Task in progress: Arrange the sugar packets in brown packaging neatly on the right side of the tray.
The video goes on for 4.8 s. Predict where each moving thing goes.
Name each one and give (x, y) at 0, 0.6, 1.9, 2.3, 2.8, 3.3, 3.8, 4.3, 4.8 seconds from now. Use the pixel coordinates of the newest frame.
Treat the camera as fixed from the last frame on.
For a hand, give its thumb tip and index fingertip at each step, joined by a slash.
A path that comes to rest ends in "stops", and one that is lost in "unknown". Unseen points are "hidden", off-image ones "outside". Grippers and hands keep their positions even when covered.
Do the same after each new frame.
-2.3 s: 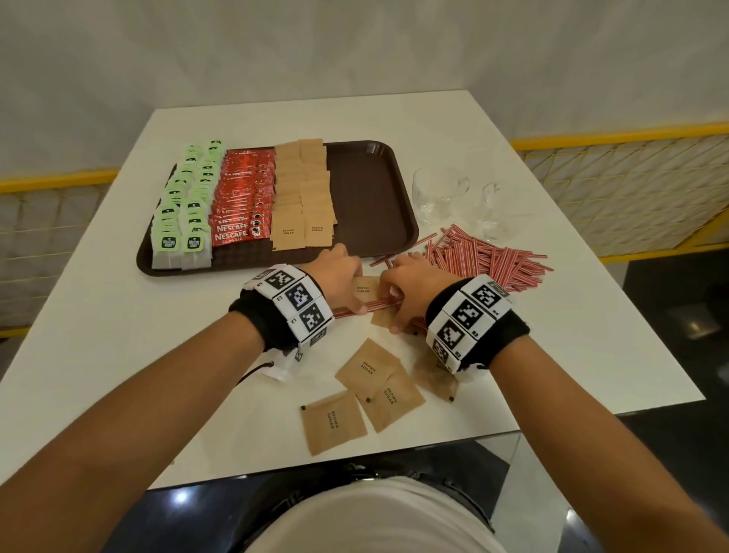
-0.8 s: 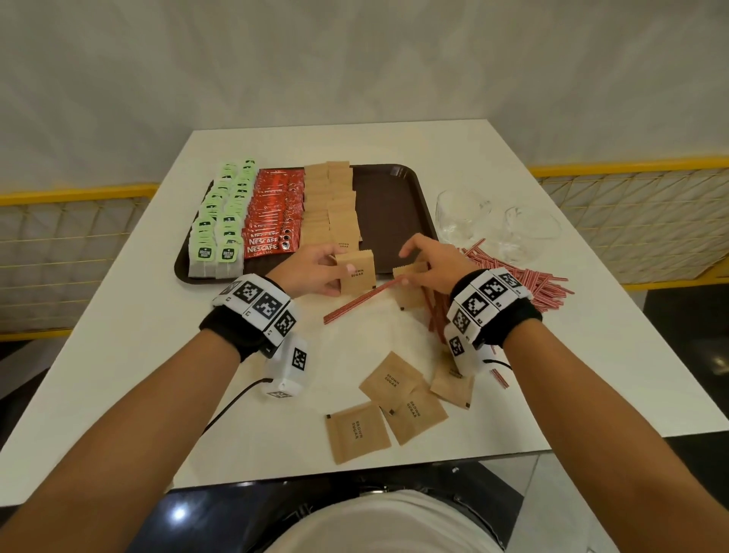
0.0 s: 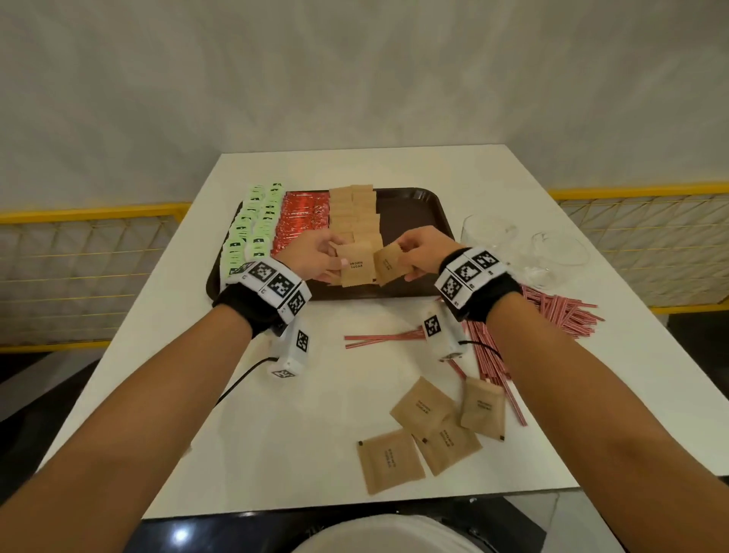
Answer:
brown sugar packet: (357, 263) (341, 253) (343, 259) (344, 259) (341, 267) (341, 267) (341, 267) (341, 267) hidden
brown sugar packet: (391, 263) (372, 252) (368, 269) (369, 268) (370, 268) (370, 268) (370, 268) (370, 268) hidden
brown sugar packet: (390, 461) (390, 461) (390, 461) (390, 461) (390, 461) (395, 456) (362, 417) (339, 354) (335, 276)
brown sugar packet: (424, 407) (424, 407) (424, 407) (424, 407) (424, 407) (414, 405) (413, 401) (410, 389) (374, 280)
left hand: (346, 261)/(347, 247) (328, 249)/(333, 236) (353, 277)/(343, 263) (347, 277)/(346, 263) (370, 302)/(365, 280) (408, 480)/(387, 415) (376, 429)/(363, 406) (344, 358)/(341, 336) (325, 274)/(329, 272)
right hand: (397, 259)/(388, 253) (381, 263)/(371, 239) (371, 271)/(374, 249) (371, 266)/(381, 250) (369, 280)/(372, 271) (417, 423)/(419, 374) (420, 416)/(422, 365) (416, 409)/(414, 379) (382, 283)/(380, 266)

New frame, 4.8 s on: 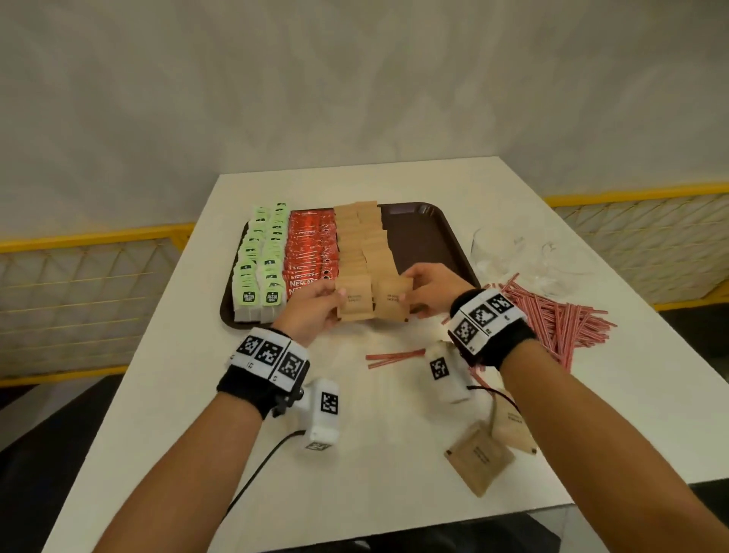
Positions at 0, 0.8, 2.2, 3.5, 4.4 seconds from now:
brown sugar packet: (480, 457) (480, 457) (487, 455) (400, 359) (353, 294)
brown sugar packet: (513, 424) (513, 424) (510, 419) (477, 364) (388, 289)
left hand: (345, 294)/(349, 293) (362, 308)/(350, 279) (493, 487)/(465, 410) (398, 370)/(408, 331) (346, 294)/(350, 274)
right hand: (400, 300)/(396, 283) (388, 291)/(394, 277) (502, 433)/(481, 370) (471, 342)/(460, 341) (400, 284)/(388, 274)

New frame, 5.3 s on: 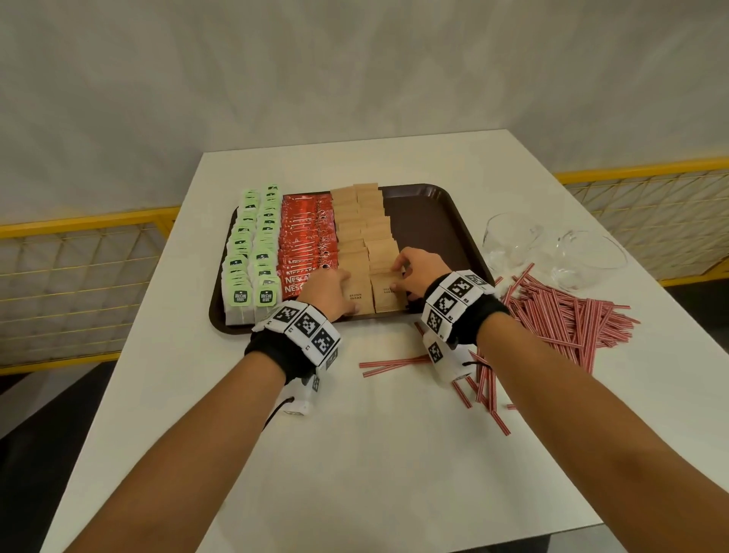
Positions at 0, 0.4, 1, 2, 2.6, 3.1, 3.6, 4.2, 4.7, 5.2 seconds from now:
left hand: (358, 305)/(343, 269) (371, 303)/(351, 278) (373, 278)/(348, 246) (392, 264)/(381, 243) (388, 308)/(376, 248) (371, 277)/(358, 209) (380, 242)/(356, 222) (387, 243)/(361, 218) (387, 230)/(362, 210) (384, 219)/(360, 201)
right hand: (389, 287)/(395, 270) (396, 257)/(412, 238) (393, 266)/(408, 236) (388, 207)/(384, 226) (399, 309)/(392, 276) (396, 272)/(401, 259) (381, 199)/(379, 213) (378, 213)/(377, 209) (390, 209)/(388, 202) (389, 199)/(387, 198)

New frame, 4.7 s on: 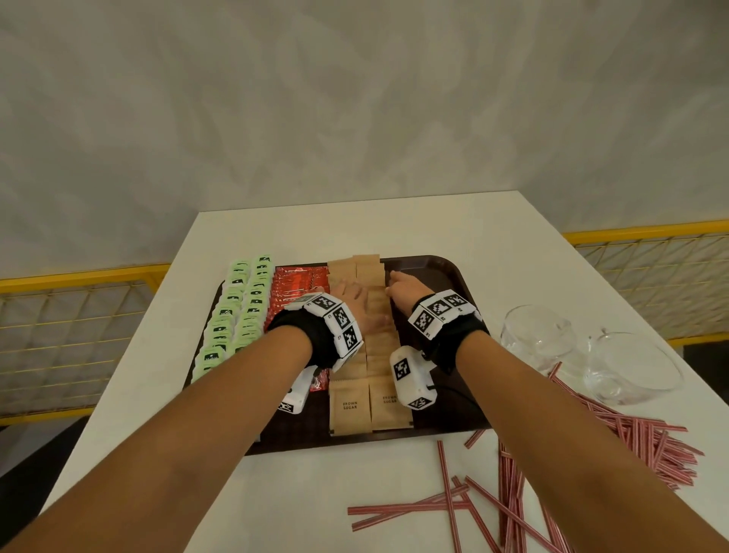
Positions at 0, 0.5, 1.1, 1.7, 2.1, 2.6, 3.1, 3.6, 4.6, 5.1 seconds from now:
left hand: (388, 316)/(361, 288) (385, 303)/(359, 277) (381, 301)/(355, 275) (375, 327)/(368, 304) (375, 326)/(368, 298) (390, 361)/(374, 329) (344, 394)/(332, 362) (351, 416)/(338, 380) (303, 417)/(293, 415) (307, 411)/(298, 415)
right hand: (392, 289)/(390, 278) (392, 278)/(390, 274) (388, 271)/(391, 265) (386, 264)/(386, 294) (399, 269)/(393, 290) (397, 296)/(393, 323) (416, 330)/(398, 347) (410, 331)/(416, 341) (416, 334)/(421, 338) (417, 335)/(419, 337)

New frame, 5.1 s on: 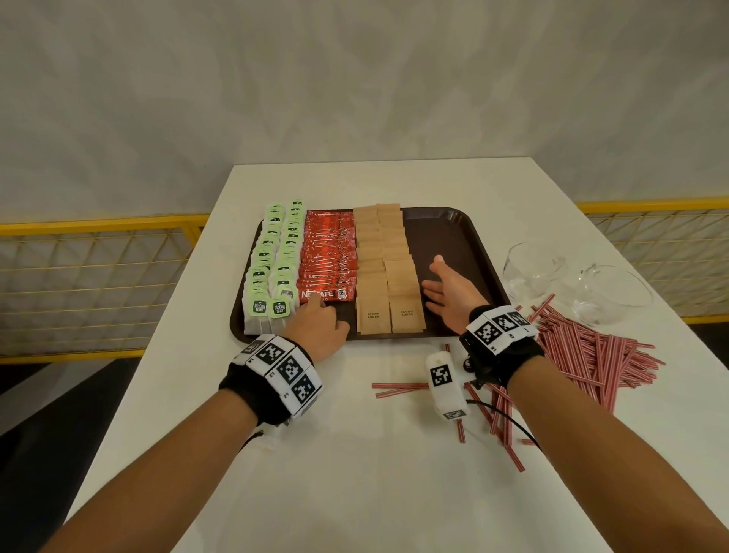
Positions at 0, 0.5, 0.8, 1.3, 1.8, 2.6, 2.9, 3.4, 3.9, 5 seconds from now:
left hand: (340, 315)/(331, 322) (394, 323)/(383, 294) (397, 333)/(382, 299) (360, 326)/(333, 304) (364, 323)/(335, 300) (364, 324)/(328, 302) (363, 320)/(327, 302) (314, 318)/(296, 295) (267, 323)/(264, 294) (409, 335)/(383, 299)
right hand: (434, 257)/(434, 266) (431, 262)/(434, 273) (415, 258)/(419, 257) (352, 272)/(349, 260) (346, 267)/(344, 258) (345, 277)/(349, 251) (337, 294)/(342, 252) (379, 282)/(378, 277) (308, 305)/(313, 310) (425, 269)/(432, 275)

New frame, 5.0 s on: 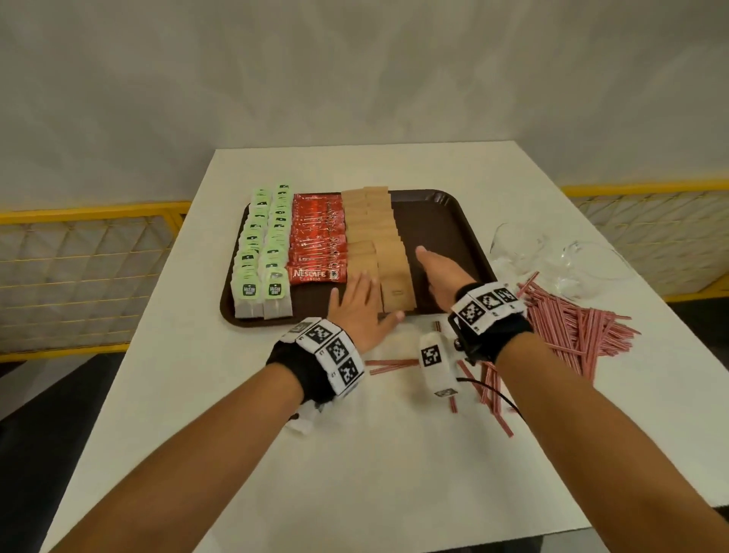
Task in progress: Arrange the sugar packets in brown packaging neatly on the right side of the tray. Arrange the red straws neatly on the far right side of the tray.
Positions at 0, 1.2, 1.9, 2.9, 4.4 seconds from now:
bunch of red straws: (543, 319) (543, 319) (532, 340) (485, 312) (305, 276)
left hand: (401, 314)/(375, 280) (445, 377)/(435, 349) (546, 359)/(482, 331) (491, 328)/(484, 315) (341, 229)/(339, 254)
right hand: (415, 249)/(422, 256) (536, 364)/(540, 324) (552, 356)/(529, 353) (565, 293)/(543, 283) (350, 183)/(313, 185)

